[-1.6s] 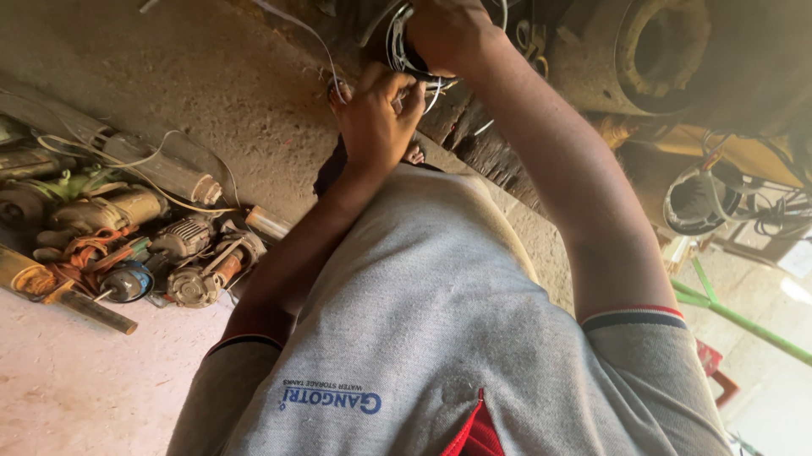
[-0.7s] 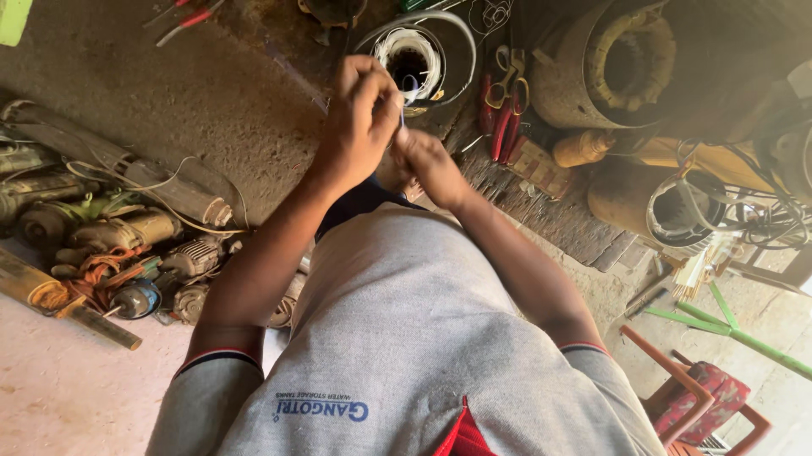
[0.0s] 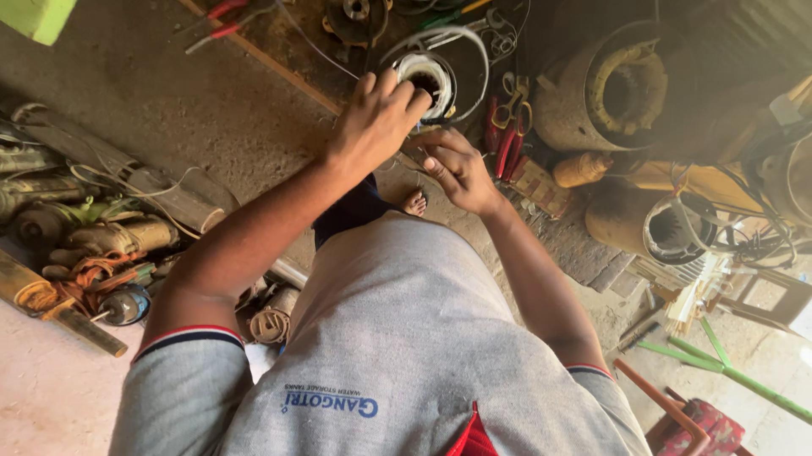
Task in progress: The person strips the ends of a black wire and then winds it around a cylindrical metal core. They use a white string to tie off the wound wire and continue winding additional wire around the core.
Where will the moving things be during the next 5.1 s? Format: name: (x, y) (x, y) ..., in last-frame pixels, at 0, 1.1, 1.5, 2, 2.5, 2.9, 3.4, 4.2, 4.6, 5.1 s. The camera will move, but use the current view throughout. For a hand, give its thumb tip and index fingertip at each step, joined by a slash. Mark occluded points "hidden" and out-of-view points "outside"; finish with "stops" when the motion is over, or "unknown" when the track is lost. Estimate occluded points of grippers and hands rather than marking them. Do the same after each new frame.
cylindrical metal motor stator with white windings and cable: (422, 86) (424, 90) (432, 87) (426, 79) (425, 85) (424, 91) (413, 69) stops
long white binding string: (416, 137) (438, 138) (431, 103) (445, 125) (429, 128) (430, 127) (422, 128) (428, 132) (431, 144) (434, 141)
left hand: (408, 104)/(409, 103) (423, 104)/(419, 113) (433, 85)/(420, 86) (453, 83)/(444, 84) (435, 75)/(427, 80) (428, 62)/(420, 69) (415, 141)/(421, 159) (441, 181)/(432, 172) (425, 157)/(424, 148) (407, 144)/(376, 152)
right hand: (425, 160)/(421, 159) (448, 91)/(465, 88) (439, 134)/(452, 143) (496, 138)/(478, 152) (451, 148)/(450, 165) (457, 154)/(449, 163) (426, 197)/(424, 188) (441, 164)/(433, 137) (433, 158)/(429, 155) (504, 120)/(495, 131)

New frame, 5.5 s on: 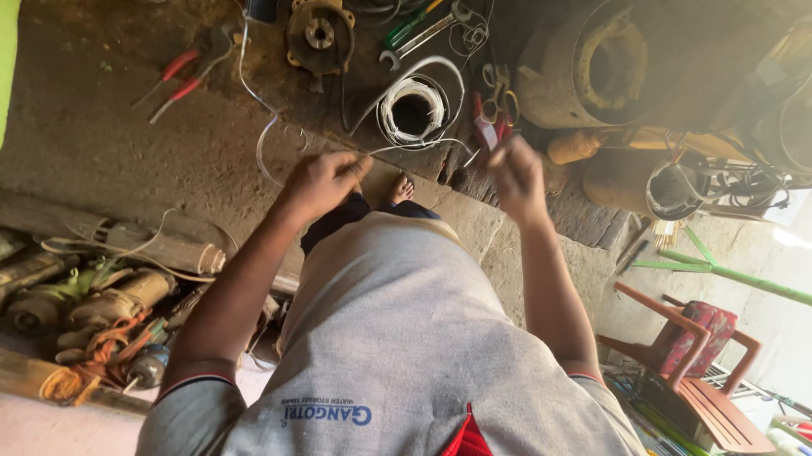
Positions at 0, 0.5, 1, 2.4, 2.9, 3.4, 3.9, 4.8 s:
cylindrical metal motor stator with white windings and cable: (412, 111) (412, 111) (412, 111) (412, 111) (386, 105) (379, 97) (385, 111) (391, 120)
long white binding string: (403, 147) (376, 146) (375, 148) (358, 202) (471, 141) (447, 106) (432, 127) (396, 152)
brass-handled scissors: (499, 91) (477, 83) (475, 110) (489, 116) stops
left hand: (375, 158)/(359, 173) (382, 166)/(377, 167) (366, 165)/(370, 164) (407, 201)/(420, 188) (376, 105)/(363, 82) (392, 116)/(372, 93) (375, 136)/(382, 124) (385, 146)/(387, 132)
right hand: (492, 154)/(484, 158) (470, 116)/(478, 103) (472, 151)/(468, 153) (461, 163)/(450, 158) (484, 143)/(476, 148) (445, 111)/(447, 92) (417, 127)/(430, 123) (410, 152)/(399, 136)

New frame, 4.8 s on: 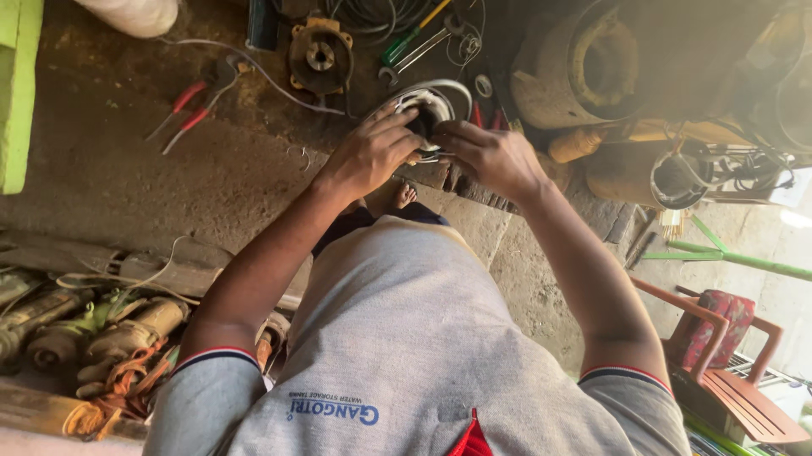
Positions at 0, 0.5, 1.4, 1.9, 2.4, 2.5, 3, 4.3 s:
cylindrical metal motor stator with white windings and cable: (424, 123) (421, 112) (428, 114) (432, 115) (436, 109) (437, 110) (445, 108) (444, 111)
long white binding string: (431, 153) (437, 139) (445, 151) (307, 166) (447, 134) (454, 125) (456, 142) (449, 126)
left hand: (418, 148)/(419, 135) (429, 158)/(423, 131) (427, 157)/(414, 117) (390, 183)/(379, 186) (431, 156)/(425, 144) (421, 171)/(417, 161) (431, 137)/(431, 126) (452, 141)/(431, 116)
right hand: (445, 152)/(433, 137) (442, 137)/(432, 127) (468, 142)/(458, 126) (571, 164)/(569, 160) (470, 128)/(462, 124) (471, 115)/(465, 110) (478, 121)/(471, 112) (467, 121)/(460, 113)

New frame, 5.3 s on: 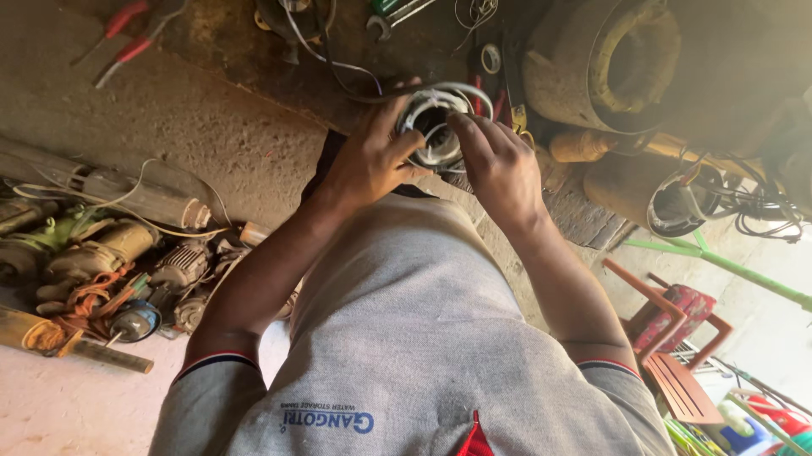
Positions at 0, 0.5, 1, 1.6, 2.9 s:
long white binding string: (434, 132) (434, 152) (437, 150) (441, 151) (434, 160)
left hand: (429, 168)/(415, 146) (424, 163)/(423, 157) (430, 192)/(426, 157) (439, 187)/(425, 157) (438, 187)/(418, 156)
right hand: (467, 136)/(455, 112) (466, 155)/(454, 129) (464, 155)/(460, 133) (461, 159)/(461, 138) (454, 157)/(443, 141)

